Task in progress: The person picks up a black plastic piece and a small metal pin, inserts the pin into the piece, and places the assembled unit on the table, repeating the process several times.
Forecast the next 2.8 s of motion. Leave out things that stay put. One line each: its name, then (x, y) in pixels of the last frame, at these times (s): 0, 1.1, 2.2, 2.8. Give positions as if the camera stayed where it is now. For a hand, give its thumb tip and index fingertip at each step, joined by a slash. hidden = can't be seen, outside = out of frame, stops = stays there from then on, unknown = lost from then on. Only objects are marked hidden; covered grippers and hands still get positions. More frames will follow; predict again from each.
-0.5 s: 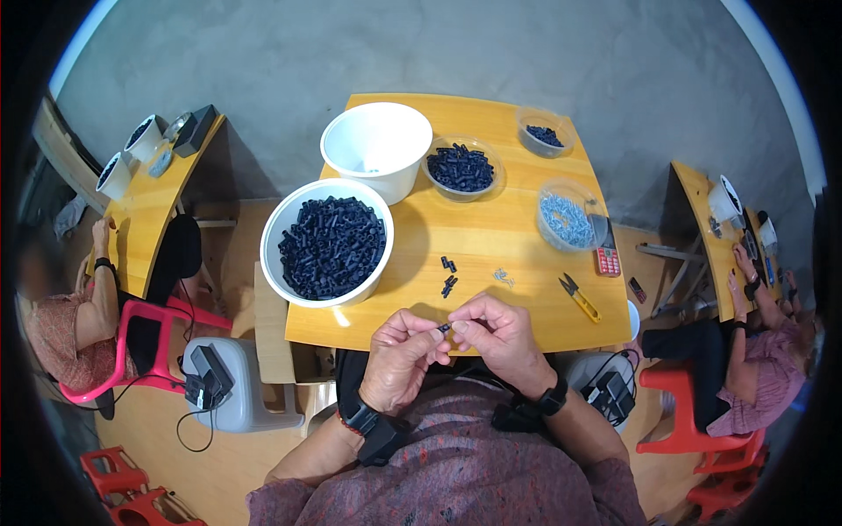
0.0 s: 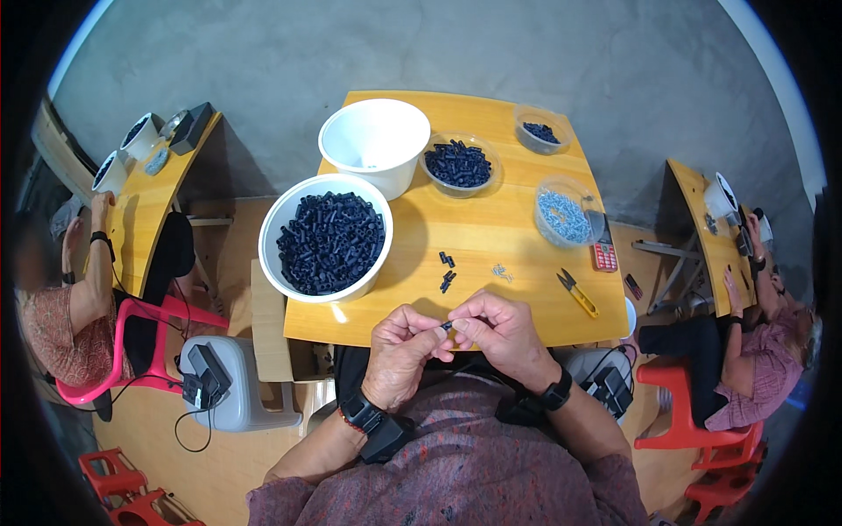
black plastic piece: (446, 325) (444, 334) (428, 315) (435, 318)
right hand: (459, 322)/(454, 318) (455, 334)/(455, 333) (473, 297)/(475, 292) (453, 305)/(446, 298)

